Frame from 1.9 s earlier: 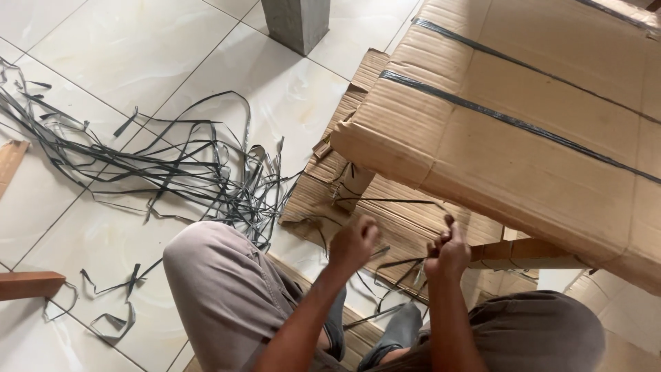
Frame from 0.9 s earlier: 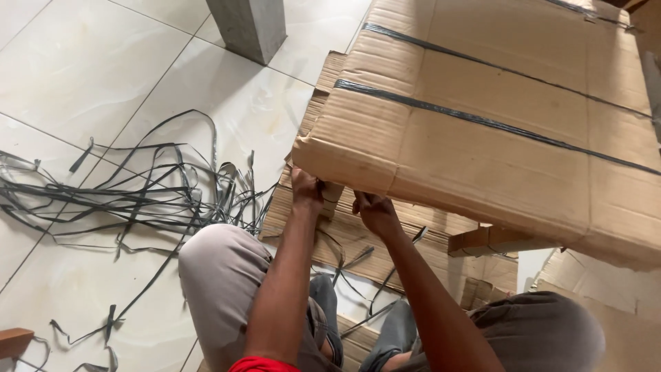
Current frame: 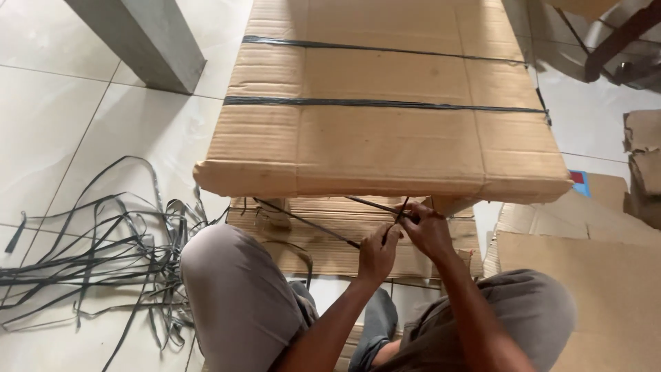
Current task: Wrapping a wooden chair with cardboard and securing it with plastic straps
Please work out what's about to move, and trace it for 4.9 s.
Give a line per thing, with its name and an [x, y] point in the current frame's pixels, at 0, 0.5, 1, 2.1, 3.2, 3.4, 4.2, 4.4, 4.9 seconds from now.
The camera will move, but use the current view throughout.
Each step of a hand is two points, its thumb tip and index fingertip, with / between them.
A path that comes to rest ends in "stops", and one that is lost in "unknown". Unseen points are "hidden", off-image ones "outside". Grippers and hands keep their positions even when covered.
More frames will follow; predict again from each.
black plastic strap: [367, 212] [390, 217] hidden [297, 241] [556, 16] [549, 3] [379, 27] [388, 26] [389, 27]
left hand: [396, 225]/[399, 237] [424, 218]/[422, 224] [383, 207]/[386, 201] [318, 218]/[323, 219] [120, 4]/outside outside [478, 11]/[480, 14] [489, 11]/[484, 30] [497, 31]/[496, 41]
right hand: [400, 220]/[399, 210] [427, 232]/[422, 217] [488, 211]/[484, 214] [544, 169]/[533, 167] [529, 58]/[519, 66] [527, 48]/[518, 57] [521, 27]/[518, 29] [523, 23]/[524, 19] [551, 5]/[551, 11]

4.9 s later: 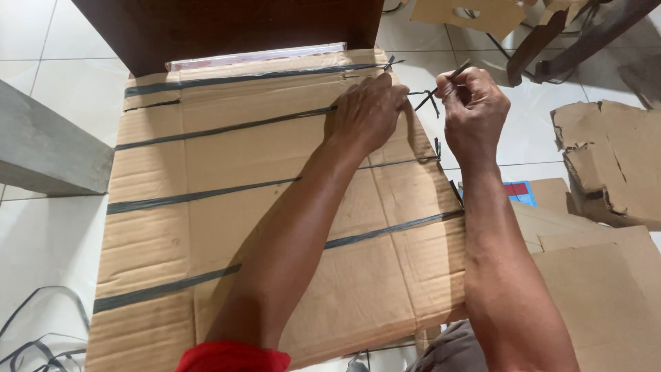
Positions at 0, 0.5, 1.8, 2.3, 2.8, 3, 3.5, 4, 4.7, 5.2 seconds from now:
left hand: [395, 99]/[398, 107] [391, 101]/[400, 107] [409, 90]/[404, 96] [402, 94]/[408, 89] [413, 112]/[418, 99] [419, 110]/[418, 103] [421, 74]/[424, 89] [414, 74]/[413, 92] [406, 87]/[407, 99] [416, 84]/[417, 99]
right hand: [439, 78]/[440, 84] [433, 71]/[437, 72] [416, 96]/[417, 96] [408, 103]/[410, 102] [423, 94]/[410, 110] [425, 89]/[413, 108] [420, 88]/[419, 93] [421, 98]/[422, 94] [425, 105]/[421, 119] [427, 96]/[418, 105]

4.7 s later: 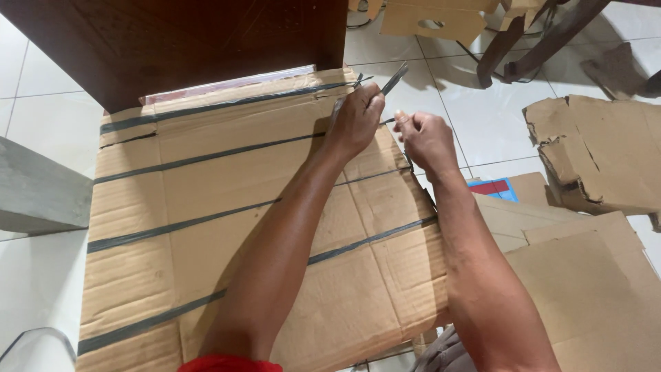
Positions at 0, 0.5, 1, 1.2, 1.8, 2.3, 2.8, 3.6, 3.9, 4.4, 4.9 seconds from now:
left hand: [380, 98]/[382, 109] [387, 96]/[390, 109] [399, 95]/[405, 106] [396, 93]/[402, 108] [380, 93]/[387, 103] [386, 89]/[392, 99] [381, 119]/[377, 122] [380, 113]/[381, 113] [380, 116]/[379, 116] [377, 116]/[374, 114] [375, 114]/[382, 113]
right hand: [400, 114]/[398, 127] [400, 105]/[393, 115] [411, 95]/[410, 102] [412, 93]/[408, 103] [403, 98]/[399, 109] [401, 101]/[398, 110] [402, 99]/[395, 111] [407, 104]/[394, 117] [404, 106]/[395, 121] [397, 110]/[396, 114] [390, 119]/[387, 117]

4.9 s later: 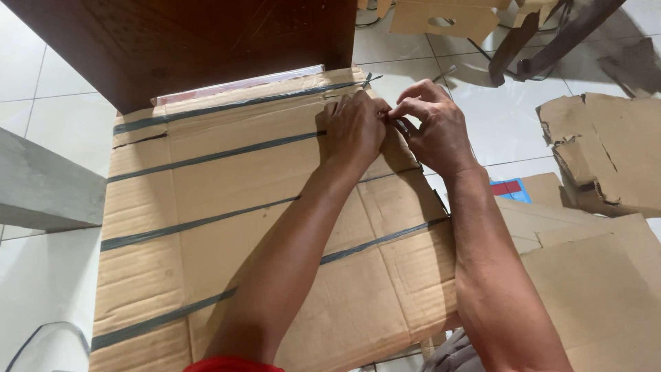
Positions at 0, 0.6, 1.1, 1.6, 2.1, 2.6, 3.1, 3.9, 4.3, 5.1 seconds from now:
right hand: [395, 120]/[392, 118] [393, 111]/[394, 110] [392, 120]/[390, 117] [394, 112]/[391, 126] [396, 113]/[396, 123] [409, 116]/[414, 111] [413, 116]/[416, 115] [397, 130]/[399, 135] [398, 132]/[392, 125] [396, 125]/[396, 122]

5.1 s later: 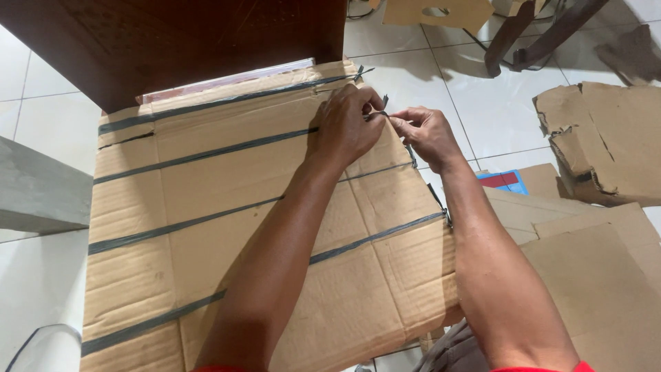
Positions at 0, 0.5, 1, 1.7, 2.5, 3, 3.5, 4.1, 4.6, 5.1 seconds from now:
black plastic strap: [261, 141] [261, 140] [262, 140] [262, 139] [262, 139] [263, 140] [260, 135] [247, 141] stops
left hand: [374, 119]/[376, 116] [374, 119]/[380, 115] [375, 120]/[381, 115] [375, 120]/[381, 115] [374, 119]/[381, 115] [380, 92]/[376, 106] [365, 112]/[370, 102] [157, 343]/[131, 308] [122, 371]/[81, 345] outside/[67, 352]
right hand: [387, 121]/[388, 118] [389, 131]/[379, 123] [383, 135]/[373, 117] [387, 136]/[372, 120] [388, 135]/[375, 123] [412, 120]/[389, 112] [400, 128]/[386, 114] [448, 247]/[445, 218] [457, 245]/[447, 213] [461, 237]/[456, 215]

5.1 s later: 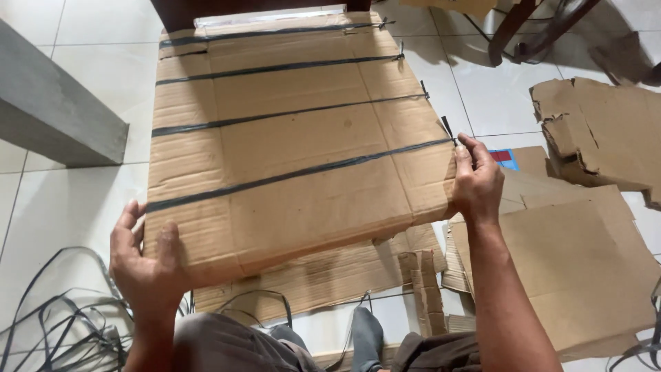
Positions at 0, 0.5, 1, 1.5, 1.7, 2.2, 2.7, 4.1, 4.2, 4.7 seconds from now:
wooden chair wrapped in cardboard: [294, 122] [294, 122] [294, 122] [294, 122] [294, 122] [294, 122] [290, 128] [306, 100] [305, 102] [302, 93]
left hand: [170, 227]/[136, 207] [282, 255]/[282, 234] [278, 227]/[298, 216] [277, 222]/[297, 211] [298, 233]/[298, 214] [157, 221]/[137, 206] [151, 217]/[163, 223] [254, 208]/[253, 198] [254, 203]/[255, 194] [224, 149]/[230, 143]
right hand: [461, 152]/[458, 139] [438, 167]/[431, 158] [386, 209]/[376, 188] [377, 200]/[364, 185] [369, 208]/[364, 184] [394, 220]/[404, 216] [383, 219]/[382, 215] [425, 125]/[457, 132] [413, 138]/[444, 137] [325, 192]/[393, 178]

